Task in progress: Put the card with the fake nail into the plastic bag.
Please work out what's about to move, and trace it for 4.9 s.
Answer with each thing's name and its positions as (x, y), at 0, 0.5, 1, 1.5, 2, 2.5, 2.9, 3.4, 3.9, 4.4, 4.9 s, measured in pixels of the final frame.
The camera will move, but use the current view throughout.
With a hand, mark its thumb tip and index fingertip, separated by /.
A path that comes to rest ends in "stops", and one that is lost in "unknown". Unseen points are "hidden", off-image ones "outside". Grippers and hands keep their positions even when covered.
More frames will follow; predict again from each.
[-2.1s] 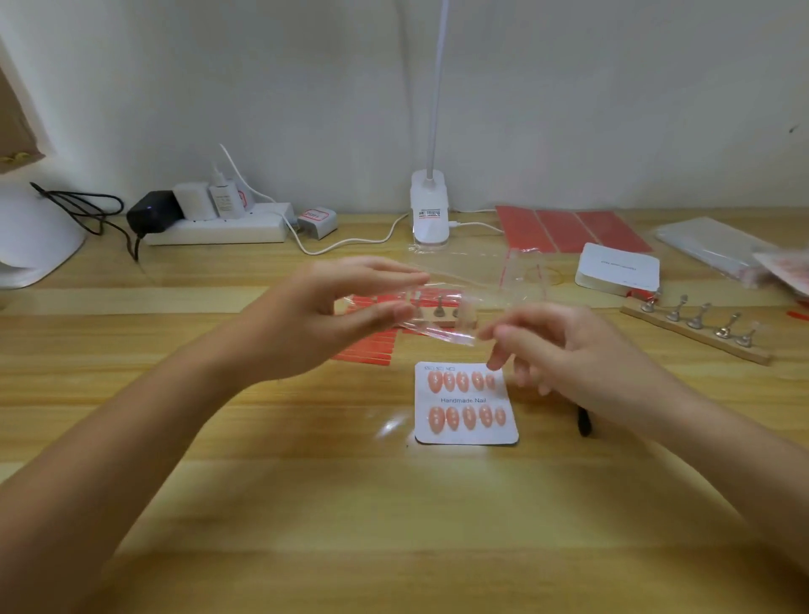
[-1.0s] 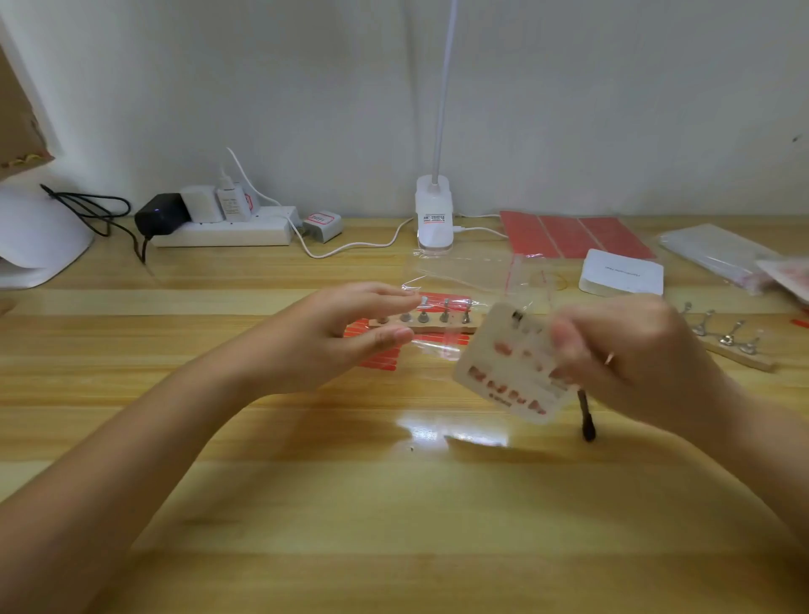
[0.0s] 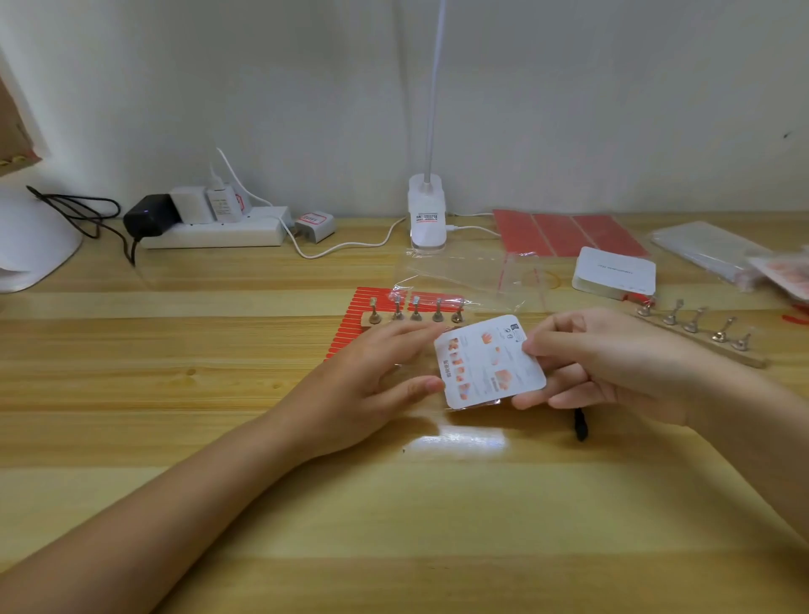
card with pink fake nails: (489, 362) (485, 361) (446, 366) (442, 390) (433, 347) (440, 329) (448, 316) (424, 322) (446, 319) (465, 301) (460, 344)
clear self-seal plastic bag: (427, 373) (423, 385) (435, 381) (452, 386) (445, 355) (455, 338) (463, 326) (443, 337) (461, 349) (465, 321) (460, 364)
thin clear adhesive backing strip: hidden hidden hidden hidden hidden hidden hidden (504, 371) (500, 422) (463, 379) (462, 429)
left hand: (443, 379)/(460, 319) (451, 423)/(459, 320) (468, 423)/(465, 301) (481, 429)/(485, 307) (477, 356)/(447, 241) (422, 322)/(447, 310) (435, 331)/(457, 323) (427, 343)/(434, 334) (429, 332)/(439, 331) (430, 352)/(431, 361) (419, 353)/(401, 367)
right hand: (514, 346)/(512, 353) (511, 343)/(513, 348) (473, 362)/(475, 363) (466, 378)/(459, 375) (471, 363)/(456, 361) (483, 349)/(455, 342) (493, 338)/(469, 332) (504, 324)/(497, 321) (502, 342)/(484, 339) (494, 346)/(498, 331) (482, 371)/(502, 366)

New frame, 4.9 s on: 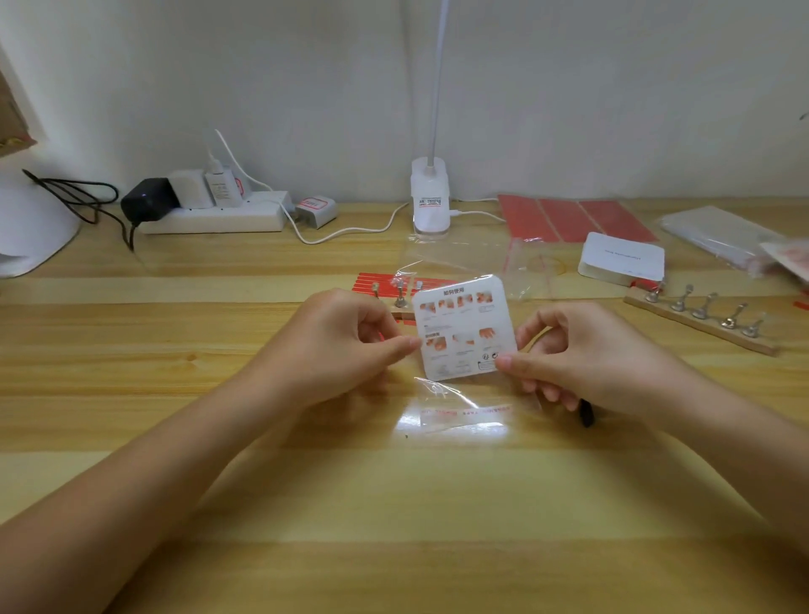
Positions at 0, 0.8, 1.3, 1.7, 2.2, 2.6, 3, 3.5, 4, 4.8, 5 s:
clear self-seal plastic bag: (464, 349) (456, 349) (458, 351) (459, 351) (465, 362) (474, 362) (465, 360) (475, 362) stops
thin clear adhesive backing strip: (465, 415) hidden hidden hidden hidden hidden (485, 404) (597, 268) (673, 293) (715, 367) (715, 367)
left hand: (422, 338)/(404, 352) (431, 394)/(453, 384) (434, 394)/(453, 379) (436, 393)/(448, 383) (441, 392)/(449, 390) (443, 392)/(447, 392) (440, 393)/(446, 392) (439, 393)/(449, 386) (438, 385)/(448, 377) (440, 413)/(437, 420) (436, 400)/(433, 412)
right hand: (486, 357)/(507, 352) (438, 417)/(434, 412) (419, 418)/(422, 416) (420, 411)/(423, 418) (488, 422)/(519, 442) (669, 202)/(648, 226) (479, 438)/(448, 392) (594, 248)/(592, 248) (707, 286)/(672, 303) (662, 280)/(691, 286) (606, 315)/(590, 313)

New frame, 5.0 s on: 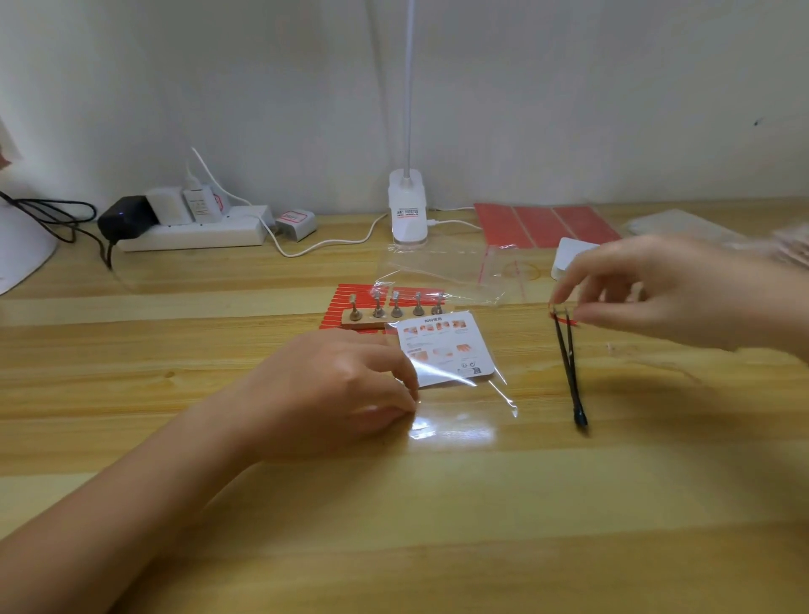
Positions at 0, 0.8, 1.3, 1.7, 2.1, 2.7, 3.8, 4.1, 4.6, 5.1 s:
clear self-seal plastic bag: (453, 368) (448, 371) (434, 359) stops
left hand: (411, 407)/(409, 419) (421, 444)/(432, 418) (406, 378)/(418, 367) (424, 410)/(426, 319) (426, 384)/(424, 375) (417, 376)/(415, 376) (409, 360)/(403, 361) (404, 356)/(402, 339) (418, 366)/(414, 374) (401, 385)/(385, 401)
right hand: (569, 318)/(554, 317) (500, 395)/(475, 398) (511, 420)/(470, 379) (472, 364)/(459, 353) (464, 371)/(456, 372) (470, 376)/(461, 377) (461, 359)/(463, 343) (465, 362)/(469, 365) (455, 361)/(435, 350) (450, 356)/(443, 353)

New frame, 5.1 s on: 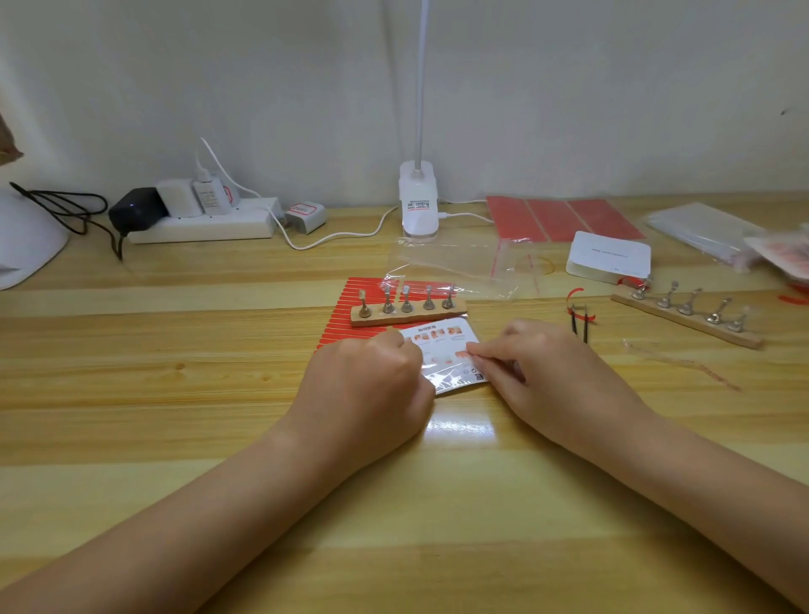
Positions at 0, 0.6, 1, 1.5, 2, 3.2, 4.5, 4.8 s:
card with pink fake nails: (445, 354) (437, 352) (441, 355) (455, 342) (458, 339) outside hidden hidden
clear self-seal plastic bag: (445, 357) (437, 355) (441, 358) (455, 343) (456, 341) outside hidden hidden
wooden nail stand with metal pegs: (408, 311) (408, 311) (408, 311) (408, 311) (408, 311) (408, 311) (421, 309) (423, 301)
wooden nail stand with metal pegs: (688, 318) (688, 318) (688, 318) (688, 318) (688, 318) (688, 318) (705, 322) (731, 302)
left hand: (412, 380)/(396, 396) (438, 377)/(428, 349) (449, 373)/(413, 371) (423, 352)/(440, 351) (442, 361)/(440, 326) (379, 320)/(359, 251) (396, 318)/(394, 245) (392, 312)/(413, 260)
right hand: (463, 351)/(455, 348) (478, 372)/(463, 360) (448, 398)/(465, 374) (478, 345)/(469, 344) (486, 343)/(482, 344) outside (688, 328)/(681, 312) (706, 313)/(700, 301)

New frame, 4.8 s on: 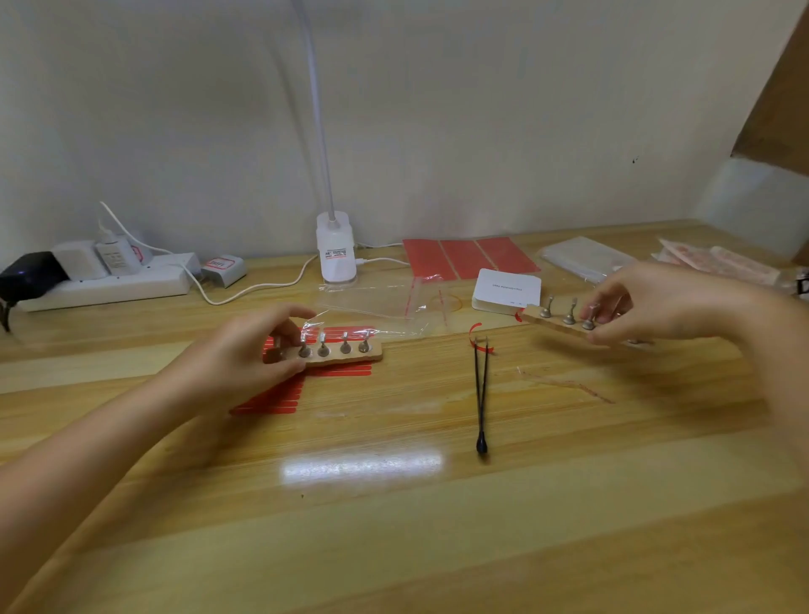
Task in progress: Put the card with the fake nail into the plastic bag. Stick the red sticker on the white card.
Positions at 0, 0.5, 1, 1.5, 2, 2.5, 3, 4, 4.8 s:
wooden nail stand with metal pegs: (325, 352) (578, 359) (702, 381) (676, 363) stops
wooden nail stand with metal pegs: (587, 329) (624, 315) (725, 366) (715, 353) (693, 352) (663, 350) stops
curled red backing scrap: (479, 341) (479, 341) (479, 341) (479, 341) (479, 341) (479, 341) (479, 341) (554, 324) (596, 351)
left hand: (304, 363)/(321, 311) (536, 341)/(557, 288) (642, 349)/(675, 312) (619, 332)/(635, 266) (410, 370)/(437, 334) (311, 413)/(339, 389) (311, 431)/(335, 414) (312, 433)/(338, 407) (304, 422)/(333, 400)
right hand: (577, 338)/(571, 328) (605, 325)/(600, 310) (700, 377)/(690, 360) (664, 380)/(657, 292) (602, 336)/(596, 289) (512, 302)/(499, 273) (498, 260)/(498, 267) (557, 295)/(558, 277) (486, 302)/(499, 287)

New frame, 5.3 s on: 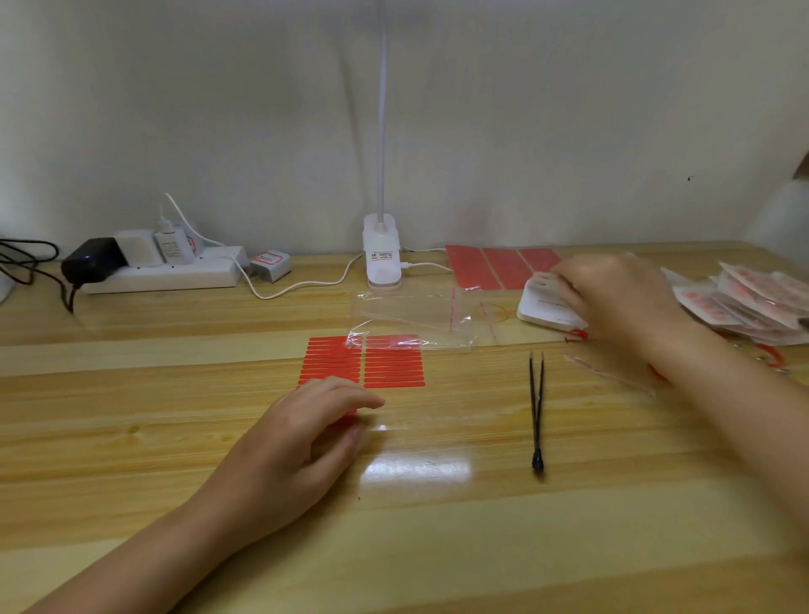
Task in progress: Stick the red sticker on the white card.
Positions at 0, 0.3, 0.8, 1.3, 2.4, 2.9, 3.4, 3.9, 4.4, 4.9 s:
white Handmade Nail card: (549, 290) (504, 267) (440, 441) (416, 461) (408, 451) stops
black tweezers: (537, 413) (537, 413) (537, 413) (537, 413) (541, 376) (453, 362) (444, 409) (444, 419) (449, 411) (464, 400)
left hand: (364, 424)/(390, 404) (363, 422)/(390, 397) (372, 436)/(397, 379) (395, 481)/(404, 444) (378, 434)/(385, 406) (375, 444)/(387, 406) stops
right hand: (570, 272)/(568, 284) (526, 275)/(522, 266) (453, 415)/(443, 406) (461, 412)/(409, 416) (530, 370)/(536, 361) (394, 356)/(411, 357) (391, 399)/(411, 405) (390, 400)/(410, 408) (400, 391)/(419, 399) (405, 379)/(429, 387)

